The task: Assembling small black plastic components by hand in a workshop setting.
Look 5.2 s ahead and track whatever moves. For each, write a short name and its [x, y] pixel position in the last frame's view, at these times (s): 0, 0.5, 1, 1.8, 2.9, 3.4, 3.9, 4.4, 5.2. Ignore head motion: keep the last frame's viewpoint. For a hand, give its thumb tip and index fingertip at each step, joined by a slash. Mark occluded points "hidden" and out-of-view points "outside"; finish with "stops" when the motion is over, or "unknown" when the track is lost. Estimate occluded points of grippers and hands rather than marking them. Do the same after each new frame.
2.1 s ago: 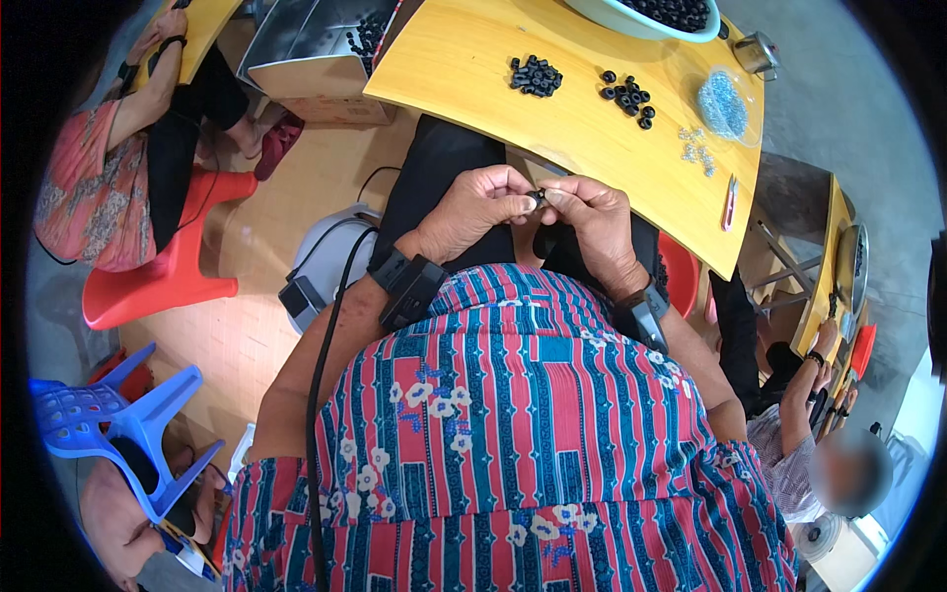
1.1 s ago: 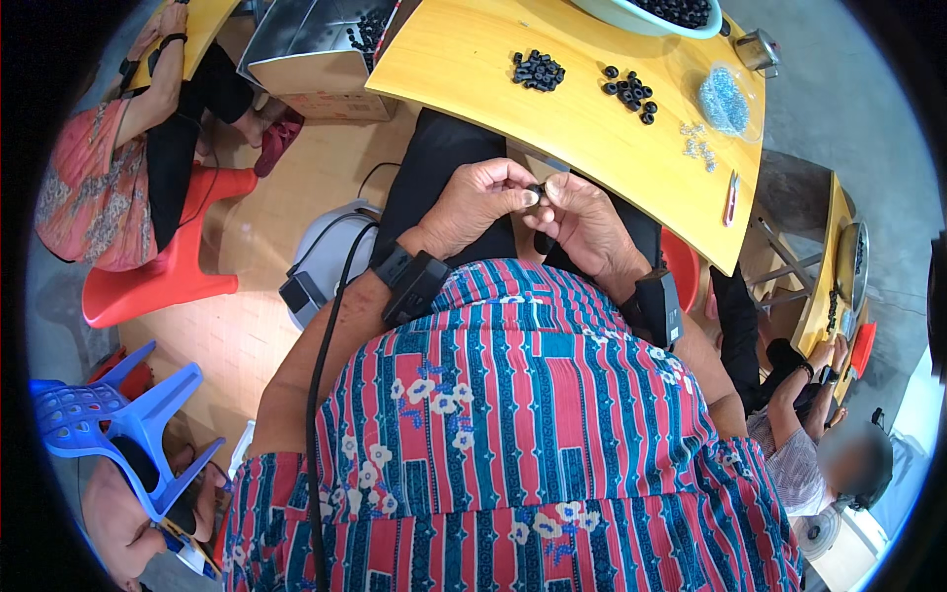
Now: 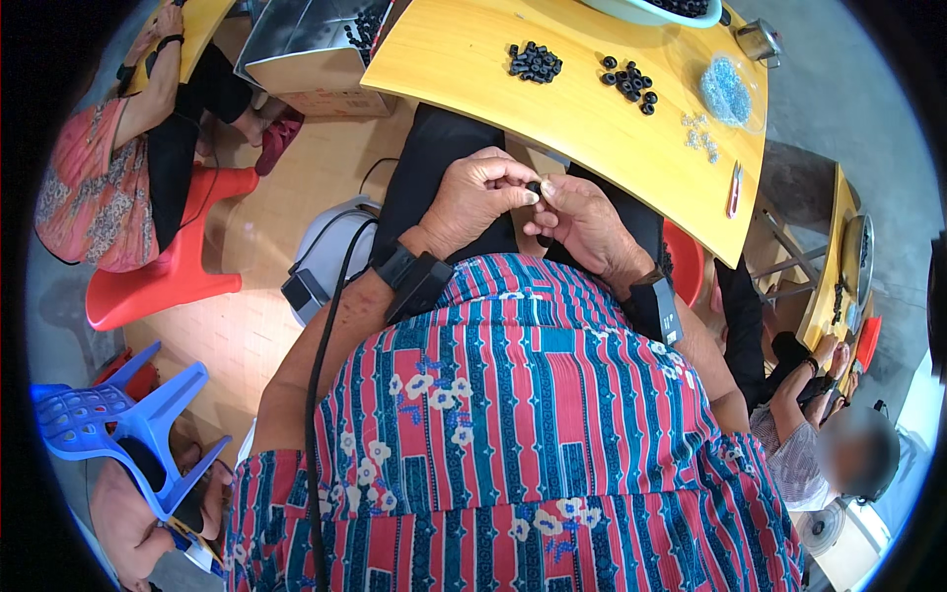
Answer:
right hand: [545, 181]/[533, 199] [543, 192]/[528, 193] [537, 195]/[526, 190] [537, 197]/[527, 192] [556, 177]/[537, 197] [549, 183]/[541, 186] stops

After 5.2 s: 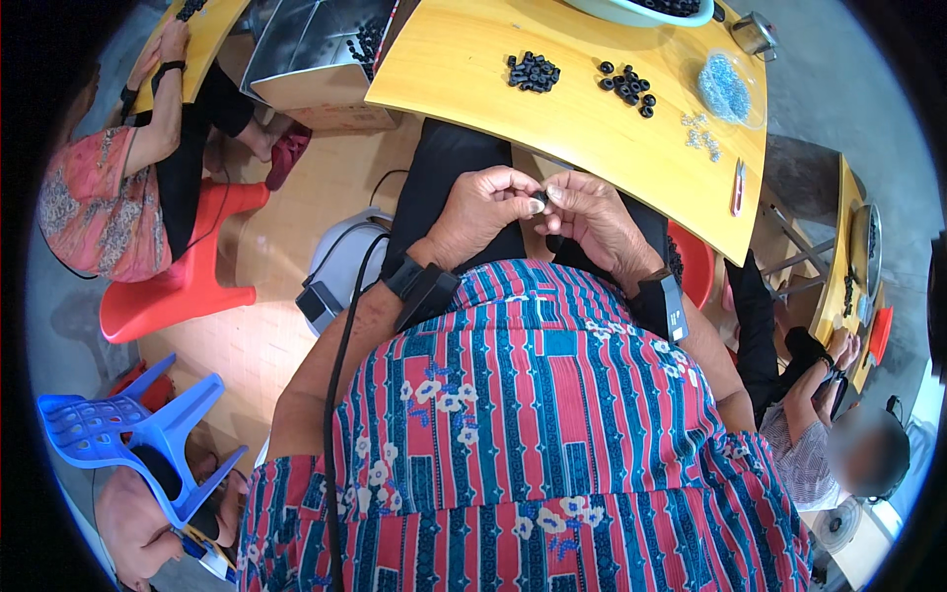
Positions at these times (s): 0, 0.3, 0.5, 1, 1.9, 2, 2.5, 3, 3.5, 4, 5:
black plastic cord-lock assembly: [540, 195] [540, 194] [540, 193] [538, 194] [537, 199] [535, 199] [534, 199] [658, 209] hidden hidden hidden
round black plastic shell: [605, 83] [605, 83] [605, 83] [605, 83] [605, 83] [605, 83] [605, 83] [605, 83] [605, 83] [605, 83] [582, 141]
right hand: [553, 188]/[545, 195] [553, 185]/[539, 202] [554, 182]/[539, 203] [551, 188]/[543, 207] [545, 210]/[534, 200] [544, 209]/[533, 199] [542, 207]/[530, 201] [664, 220]/[652, 213] [744, 285]/[742, 280] [639, 148]/[640, 136] [588, 149]/[572, 140]

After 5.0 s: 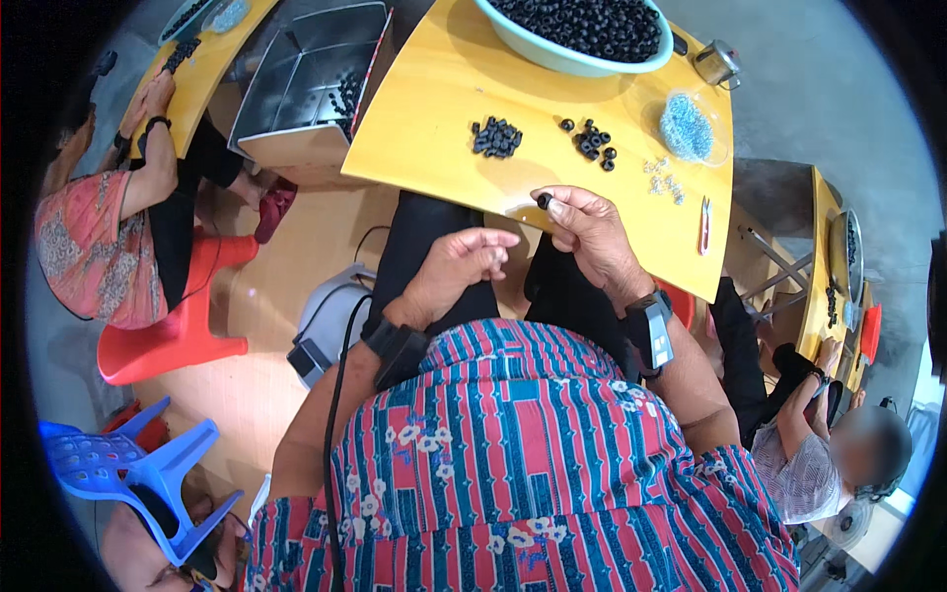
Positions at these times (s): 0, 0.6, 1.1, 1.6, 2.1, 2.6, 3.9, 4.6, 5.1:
round black plastic shell: [545, 200] [508, 251] [513, 259] [491, 201] [408, 142] hidden hidden [568, 186] [566, 184]
left hand: [499, 252]/[514, 242] [493, 250]/[506, 255] [502, 259]/[509, 247] [483, 202]/[490, 198] [395, 153]/[408, 138] [470, 299]/[468, 291] [301, 14]/[326, 11] [562, 191]/[559, 189] [561, 190]/[556, 188]
right hand: [551, 207]/[537, 199] [514, 251]/[495, 240] [519, 250]/[508, 247] [543, 231]/[531, 216] [533, 255]/[518, 247] [539, 250]/[524, 244] [556, 250]/[543, 242] [655, 206]/[658, 197] [651, 204]/[648, 201]

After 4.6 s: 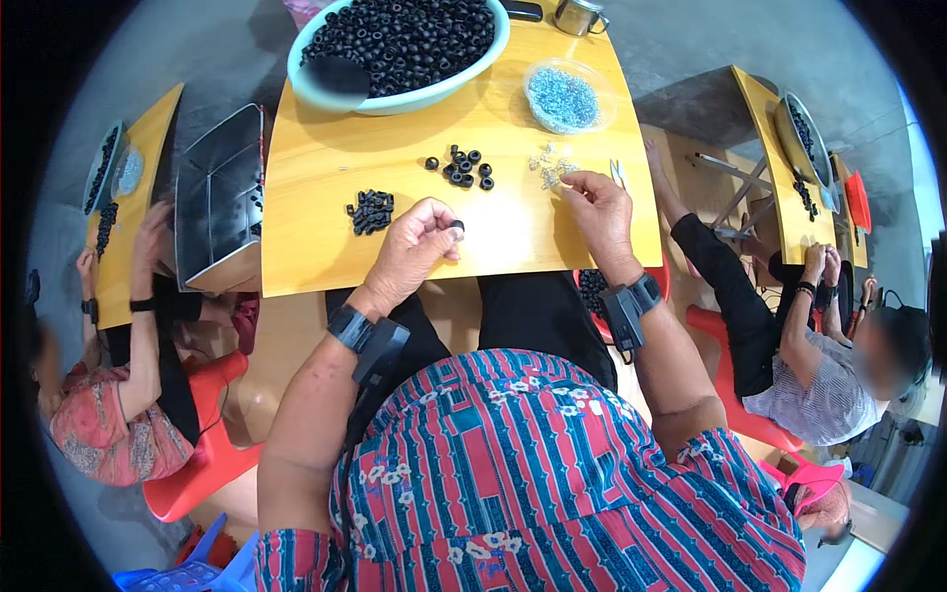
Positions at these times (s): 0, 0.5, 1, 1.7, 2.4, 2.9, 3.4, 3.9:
small metal spring: hidden hidden hidden hidden hidden hidden [507, 208] [469, 220]
right hand: [566, 194]/[567, 182] [559, 196]/[556, 194] [552, 199]/[551, 195] [562, 203]/[556, 201] [570, 194]/[564, 195] [564, 193]/[567, 186] [511, 213]/[511, 209] [477, 221]/[479, 218]

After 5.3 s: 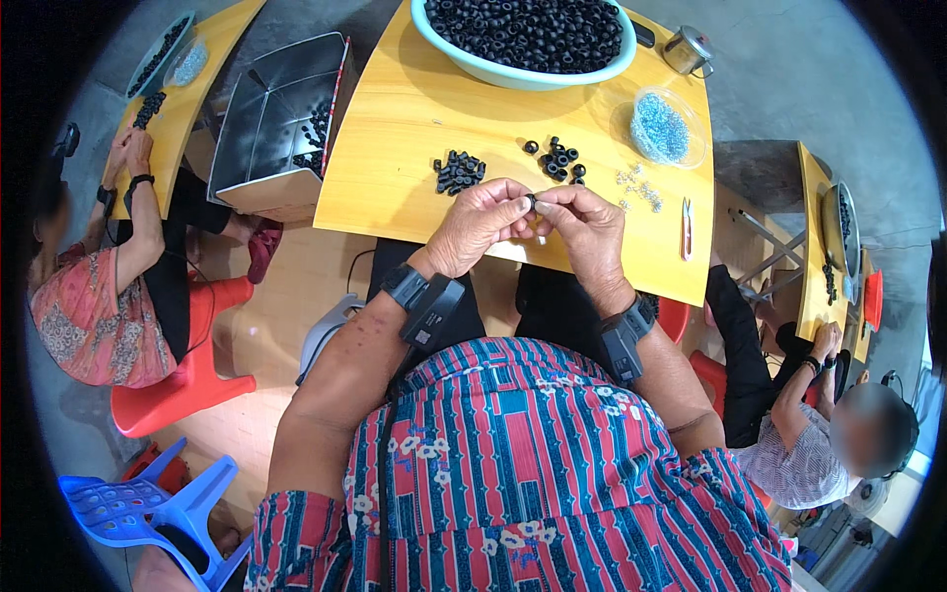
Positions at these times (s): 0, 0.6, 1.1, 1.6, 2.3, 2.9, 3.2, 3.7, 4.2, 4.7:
round black plastic shell: [531, 201] [525, 221] [516, 219] [519, 221] [510, 207] stops
left hand: [523, 200]/[534, 203] [523, 222]/[527, 222] [511, 223]/[516, 219] [511, 226]/[518, 220] [503, 212]/[510, 211] [500, 209]/[505, 208] [504, 211]/[509, 208] stops
right hand: [542, 207]/[538, 201] [539, 231]/[541, 221] [530, 184]/[519, 174] [503, 176]/[493, 169] [513, 194]/[510, 182] [533, 197]/[523, 191] stops

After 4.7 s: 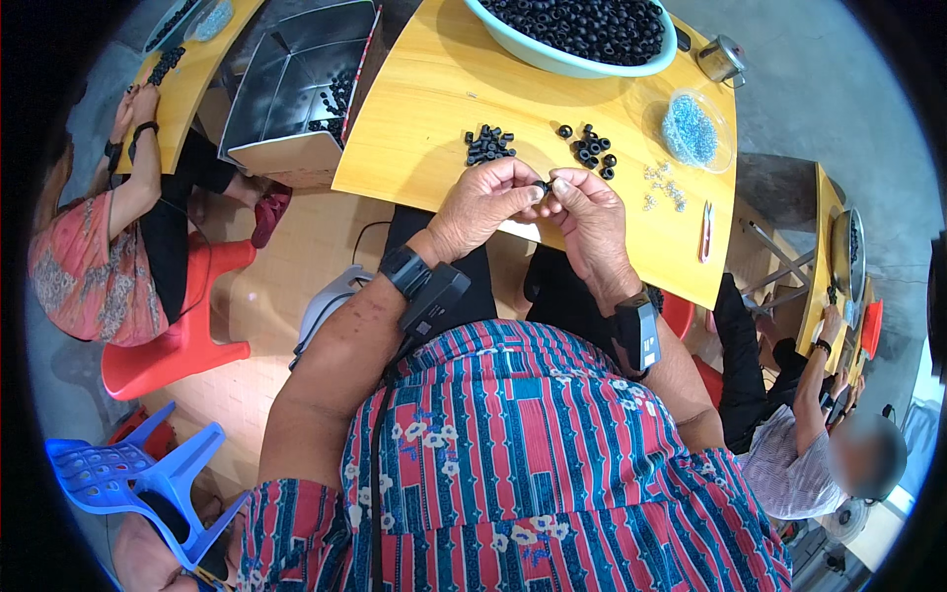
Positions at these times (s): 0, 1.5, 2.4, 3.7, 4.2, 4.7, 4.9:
left hand: [538, 191]/[540, 192] [533, 187]/[538, 188] [533, 192]/[537, 190] [537, 193]/[544, 185] [538, 194]/[545, 187] [543, 201]/[555, 178] [546, 206]/[555, 178]
right hand: [559, 184]/[551, 176] [555, 184]/[543, 176] [557, 184]/[541, 178] [559, 183]/[543, 176] [563, 183]/[543, 199] [557, 186]/[537, 197] [551, 193]/[533, 196]

